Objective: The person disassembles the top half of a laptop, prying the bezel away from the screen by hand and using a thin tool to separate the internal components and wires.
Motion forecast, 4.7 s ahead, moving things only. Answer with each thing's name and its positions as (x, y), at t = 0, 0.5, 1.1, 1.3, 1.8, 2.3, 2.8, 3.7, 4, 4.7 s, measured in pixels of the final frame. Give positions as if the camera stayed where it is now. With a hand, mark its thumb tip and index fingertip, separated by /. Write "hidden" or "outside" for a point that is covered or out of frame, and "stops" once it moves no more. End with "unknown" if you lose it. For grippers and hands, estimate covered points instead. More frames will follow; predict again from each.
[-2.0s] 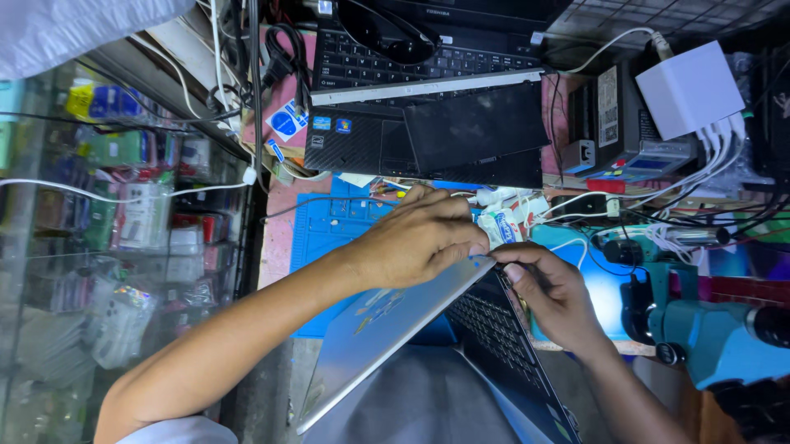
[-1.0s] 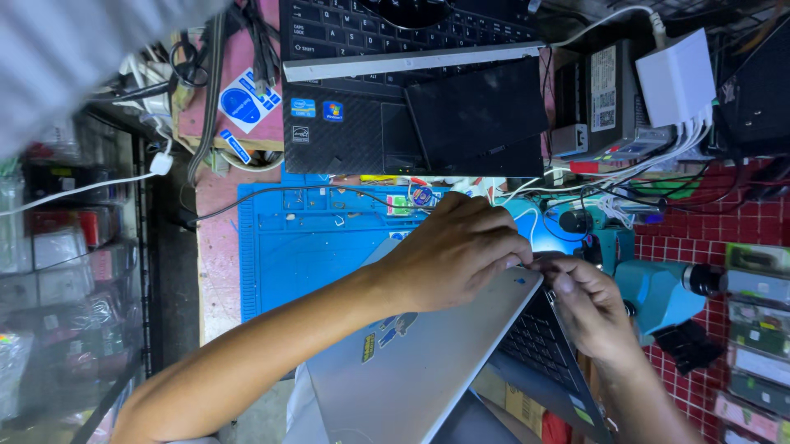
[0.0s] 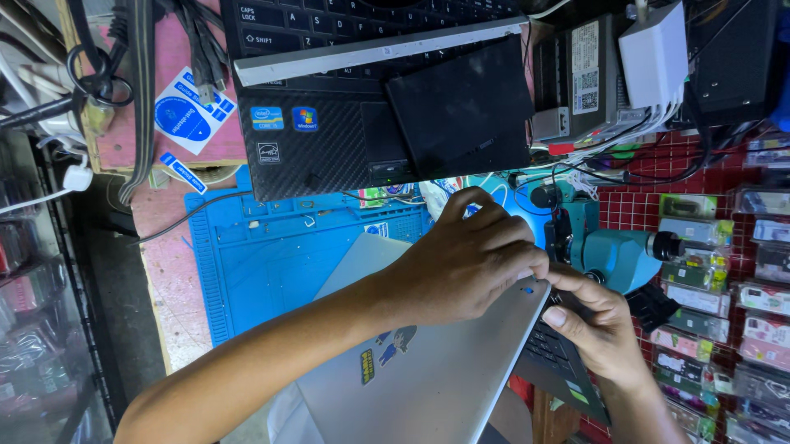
silver laptop with black keyboard: (451, 355) (450, 358) (493, 356) (545, 312) (575, 321) (572, 318) (566, 317) (579, 325) (585, 333) (563, 338)
left hand: (529, 278)/(530, 277) (532, 280)/(535, 279) (530, 284)/(552, 270) (527, 280)/(549, 268) (524, 274)/(546, 266) (517, 278)/(559, 256) (528, 281)/(567, 269) (535, 294)/(595, 266) (521, 301)/(567, 275) (516, 282)/(528, 272)
right hand: (550, 312)/(541, 276) (550, 315)/(541, 279) (544, 306)/(524, 272) (543, 300)/(522, 264) (557, 300)/(536, 266) (553, 276)/(533, 266) (553, 343)/(545, 270) (547, 331)/(533, 273) (495, 248)/(490, 238) (472, 256)/(478, 254)

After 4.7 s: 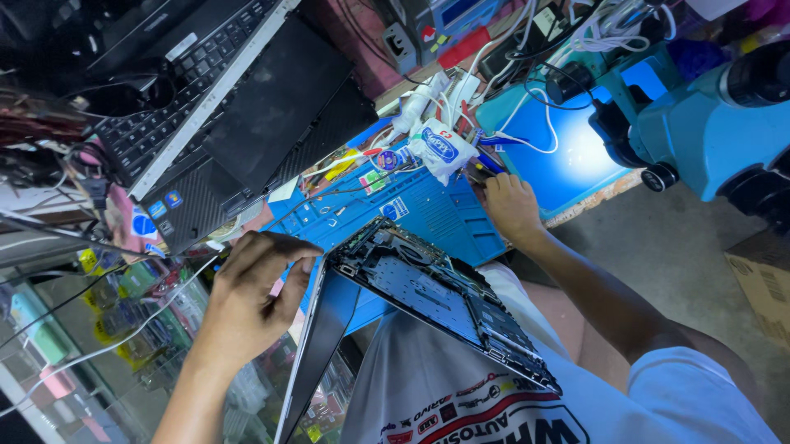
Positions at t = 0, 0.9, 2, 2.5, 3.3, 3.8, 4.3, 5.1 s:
silver laptop with black keyboard: (413, 296) (391, 287) (394, 289) (401, 294) (356, 265) (365, 269) (374, 273) (407, 273)
small brass screwdriver: (479, 185) (359, 223) (348, 233) (352, 236) hidden hidden hidden (447, 179)
left hand: (305, 263)/(314, 250) (301, 266)/(304, 255) (297, 275)/(309, 254) (298, 279)/(300, 222) (318, 232)/(313, 205) unknown
right hand: (483, 195)/(490, 189) (356, 236)/(356, 228) (348, 244)/(348, 241) (353, 246)/(349, 242) (359, 201)/(361, 199) unknown

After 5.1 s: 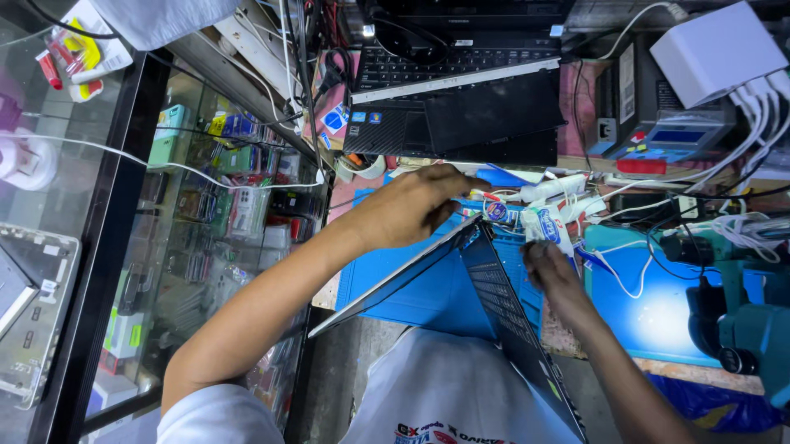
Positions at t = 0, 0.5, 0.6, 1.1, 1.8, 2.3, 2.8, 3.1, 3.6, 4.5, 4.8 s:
silver laptop with black keyboard: (481, 290) (494, 279) (494, 280) (501, 278) (499, 273) (495, 277) (496, 261) (495, 260) (496, 272) stops
thin blue plastic strip: hidden hidden (560, 231) hidden hidden hidden hidden (554, 199) (531, 189) (494, 174) (487, 180)
small brass screwdriver: (528, 257) (507, 262) (517, 266) (517, 266) (517, 266) (517, 266) (517, 266) (517, 266) hidden hidden hidden
left hand: (449, 209)/(478, 189) (453, 208)/(471, 187) (460, 211)/(472, 195) (457, 204)/(484, 200) (461, 201)/(476, 191) (456, 205)/(468, 203) (468, 201)/(478, 190) (468, 202)/(473, 197) (454, 204)/(466, 197) (458, 189)/(464, 195) (457, 186)/(464, 193)
right hand: (530, 253)/(523, 257) (525, 265)/(523, 250) (545, 249)/(544, 237) (516, 228)/(506, 214) (506, 225)/(507, 224) (511, 232)/(499, 217) (538, 231)/(539, 221) (541, 224)/(540, 219) (541, 186)/(536, 182) (522, 193)/(519, 182) (507, 200)/(507, 186)

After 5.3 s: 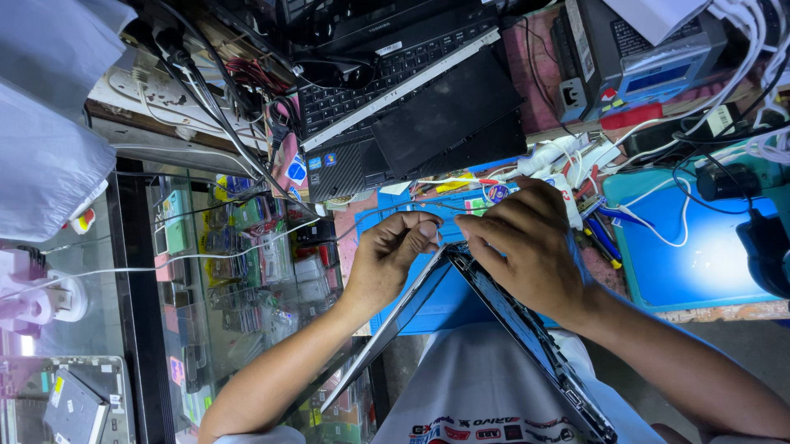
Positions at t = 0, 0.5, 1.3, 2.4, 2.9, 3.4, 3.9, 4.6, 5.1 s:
silver laptop with black keyboard: (494, 302) (498, 311) (495, 304) (484, 287) (482, 289) (469, 322) (462, 351) (459, 368) (480, 345)
thin blue plastic strip: (449, 220) (444, 224) (417, 208) (393, 198) (394, 189) (394, 181) (405, 211) (401, 225) (414, 196)
left hand: (427, 228)/(438, 228) (432, 227)/(439, 224) (395, 195)/(395, 193) (375, 190)/(371, 191) (371, 181)/(363, 177) (417, 287)/(410, 270) (406, 340)/(389, 308) (401, 358)/(385, 350) (430, 296)/(428, 295)
right hand: (467, 234)/(463, 222) (456, 238)/(455, 227) (440, 220)/(446, 225) (451, 226)/(447, 232) (453, 230)/(455, 238) (444, 272)/(433, 258) (443, 292)/(431, 277) (438, 313)/(415, 295) (465, 274)/(436, 261)

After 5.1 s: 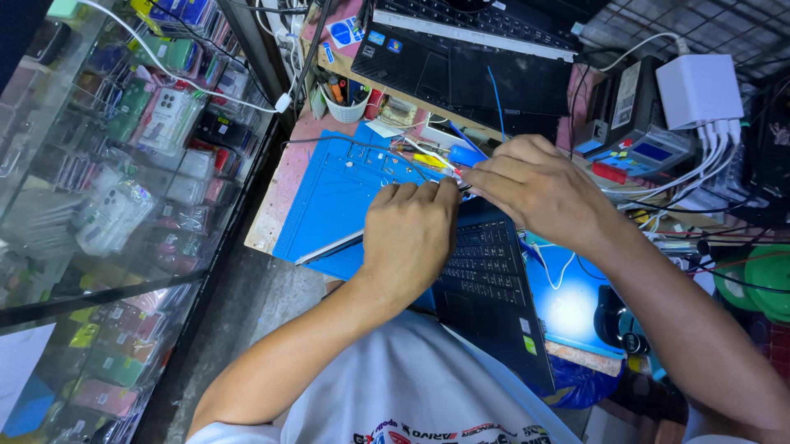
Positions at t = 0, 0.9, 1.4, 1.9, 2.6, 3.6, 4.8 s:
silver laptop with black keyboard: (469, 265) (467, 249) (471, 250) (477, 252) (494, 260) (477, 258) (496, 251)
thin blue plastic strip: (497, 102) (496, 94) (495, 95) (507, 80) (514, 109) hidden (532, 121)
left hand: (447, 202)/(444, 202) (457, 196)/(448, 189) (447, 201)/(445, 184) (452, 204)/(449, 186) (454, 195)/(436, 193) (455, 191)/(441, 185) (484, 194)/(489, 165)
right hand: (486, 200)/(470, 175) (488, 191)/(481, 172) (488, 188)/(476, 166) (518, 129)/(512, 113) (485, 200)/(486, 166) (466, 190)/(463, 171) (495, 177)/(492, 182)

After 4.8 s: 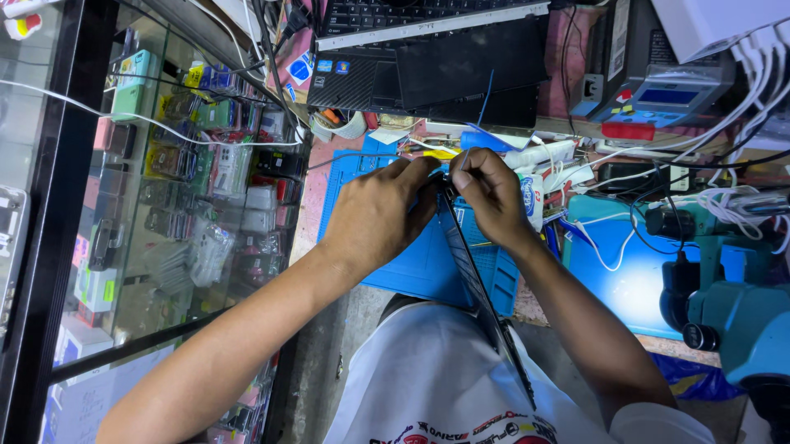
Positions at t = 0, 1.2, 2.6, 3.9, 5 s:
silver laptop with black keyboard: (463, 253) (463, 261) (441, 265) (398, 309) (365, 293)
left hand: (433, 199)/(432, 169) (433, 205)/(427, 183) (277, 350)/(271, 296) (382, 280)/(381, 267) (321, 278)/(316, 257)
right hand: (458, 174)/(458, 178) (458, 192)/(460, 187) (505, 275)/(510, 258) (368, 358)/(367, 358) (419, 276)/(410, 254)

